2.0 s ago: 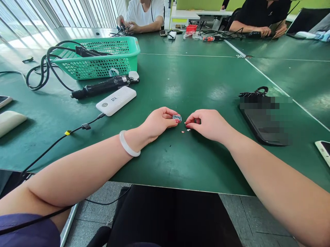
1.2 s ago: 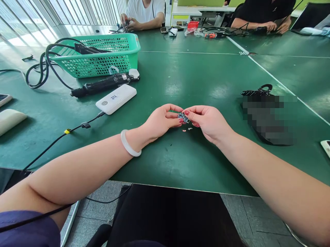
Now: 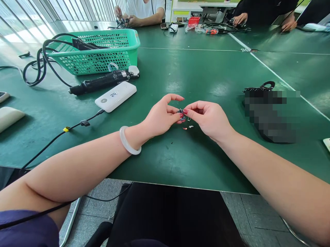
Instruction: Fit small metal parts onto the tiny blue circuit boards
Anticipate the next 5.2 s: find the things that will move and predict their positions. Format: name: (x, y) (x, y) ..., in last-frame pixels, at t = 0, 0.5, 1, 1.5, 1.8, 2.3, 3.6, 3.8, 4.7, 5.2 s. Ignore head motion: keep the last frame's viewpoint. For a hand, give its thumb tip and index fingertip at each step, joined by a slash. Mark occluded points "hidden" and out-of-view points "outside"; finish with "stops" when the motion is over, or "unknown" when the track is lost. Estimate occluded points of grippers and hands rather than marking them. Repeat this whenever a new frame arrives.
left hand: (185, 116)/(183, 102) (185, 114)/(185, 105) (185, 114)/(187, 107) (178, 110)/(180, 107) (181, 113)/(179, 110) (181, 114)/(181, 109) (182, 115)/(180, 111) (181, 115)/(179, 111) (186, 118)/(189, 120) (180, 108)/(182, 110)
right hand: (183, 111)/(183, 112) (185, 110)/(184, 115) (186, 111)/(183, 116) (191, 124)/(191, 128) (192, 113)/(188, 114) (190, 113)/(185, 111) (190, 119)/(188, 118) (185, 127)/(183, 128) (189, 115)/(185, 122) (196, 112)/(191, 112)

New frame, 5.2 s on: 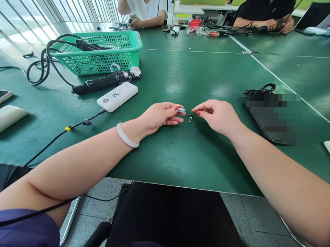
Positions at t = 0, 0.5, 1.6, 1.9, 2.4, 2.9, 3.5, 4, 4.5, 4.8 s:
tiny blue circuit board: (181, 110) (183, 112) (181, 111) (181, 112) (182, 111) (181, 114) (181, 119) (181, 119) (181, 117) (183, 115)
left hand: (181, 109)/(184, 110) (183, 110)/(181, 112) (182, 111)/(182, 111) (183, 111)/(181, 112) (182, 111)/(181, 111) (183, 117)/(180, 114) (186, 123)/(183, 118) (185, 123)/(183, 118) (183, 120)/(182, 116) (183, 122)/(182, 112)
right hand: (197, 113)/(192, 113) (193, 111)/(190, 113) (186, 112)/(184, 113) (186, 112)/(184, 111) (193, 117)/(187, 118) (192, 116)/(190, 119) (191, 114)/(186, 120) (191, 114)/(186, 120) (187, 119)/(185, 116) (187, 117)/(188, 116)

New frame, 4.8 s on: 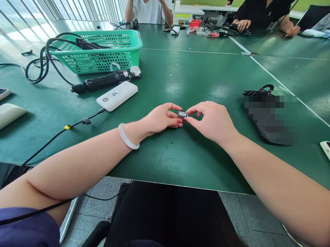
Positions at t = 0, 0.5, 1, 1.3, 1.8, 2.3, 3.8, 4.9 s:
tiny blue circuit board: (183, 115) (182, 114) (173, 114) (141, 108) (109, 119) (111, 120) hidden hidden
tiny blue circuit board: hidden hidden hidden hidden hidden hidden (174, 105) (177, 112)
left hand: (182, 121)/(182, 111) (184, 121)/(183, 113) (179, 118)/(183, 114) (145, 112)/(149, 108) (110, 121)/(111, 115) (115, 122)/(115, 119) (177, 98)/(180, 97) (184, 120)/(188, 108)
right hand: (187, 117)/(187, 116) (186, 117)/(188, 116) (178, 118)/(182, 116) (187, 113)/(190, 110) (188, 113)/(189, 110) (188, 111)/(188, 111) (188, 119)/(182, 116) (183, 110)/(182, 109)

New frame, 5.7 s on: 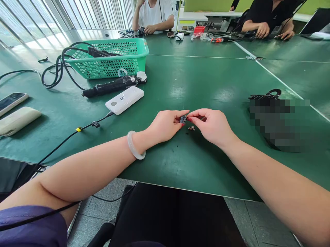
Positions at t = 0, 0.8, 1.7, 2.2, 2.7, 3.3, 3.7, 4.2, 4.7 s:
tiny blue circuit board: (183, 119) (183, 119) (184, 116) (177, 115) (183, 118) (184, 122) (184, 121) (185, 116) (182, 115)
tiny silver metal piece: (192, 128) (192, 128) (192, 128) (192, 128) (192, 125) (196, 119) hidden hidden hidden
left hand: (183, 125)/(190, 112) (185, 125)/(188, 112) (188, 119)/(190, 112) (179, 114)/(183, 111) (185, 123)/(184, 115) (187, 128)/(183, 120) (189, 128)/(183, 118) (188, 121)/(183, 113) (183, 119)/(181, 112)
right hand: (189, 118)/(186, 118) (190, 117)/(186, 119) (192, 118)/(189, 120) (195, 124)/(193, 127) (197, 123)/(196, 127) (202, 117)/(195, 113) (192, 118)/(188, 113) (197, 113)/(192, 106) (193, 126)/(190, 129)

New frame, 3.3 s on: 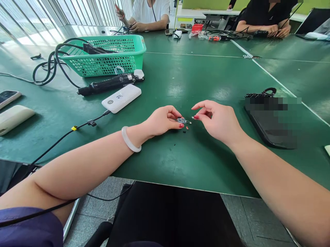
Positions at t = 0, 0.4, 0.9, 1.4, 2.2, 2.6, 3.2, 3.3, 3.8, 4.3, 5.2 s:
tiny blue circuit board: (181, 121) (181, 119) (183, 114) (179, 113) (181, 118) (181, 117) (181, 119) (181, 119) (180, 112) (181, 115) (182, 116)
left hand: (184, 126)/(180, 118) (186, 126)/(180, 116) (185, 119)/(180, 112) (180, 117)/(178, 110) (186, 123)/(180, 116) (187, 121)/(181, 115) (185, 124)/(181, 116) (184, 125)/(181, 117) (181, 114)/(178, 110) (185, 117)/(178, 112) (185, 116)/(181, 115)
right hand: (199, 115)/(192, 112) (189, 117)/(185, 112) (194, 111)/(189, 104) (190, 125)/(187, 128) (188, 116)/(181, 118) (188, 115)/(185, 117) (190, 117)/(188, 120) (189, 118)/(188, 121) (193, 115)/(190, 118) (191, 118)/(188, 121) (190, 115)/(184, 120)

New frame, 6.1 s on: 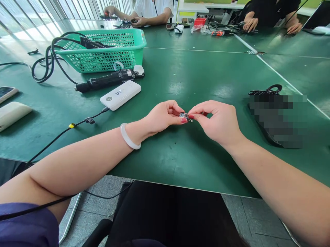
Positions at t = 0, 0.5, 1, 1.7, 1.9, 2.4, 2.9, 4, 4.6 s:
left hand: (189, 121)/(180, 113) (186, 113)/(181, 110) (186, 116)/(180, 110) (182, 112)/(179, 109) (182, 112)/(179, 109) (183, 112)/(178, 110) (183, 115)/(178, 110) (186, 123)/(181, 115) (186, 120)/(181, 113)
right hand: (194, 114)/(189, 118) (191, 112)/(188, 116) (190, 113)/(187, 115) (190, 119)/(191, 119) (193, 118)/(189, 121) (196, 113)/(191, 114) (197, 118)/(194, 119) (192, 115)/(189, 119) (191, 118)/(187, 115)

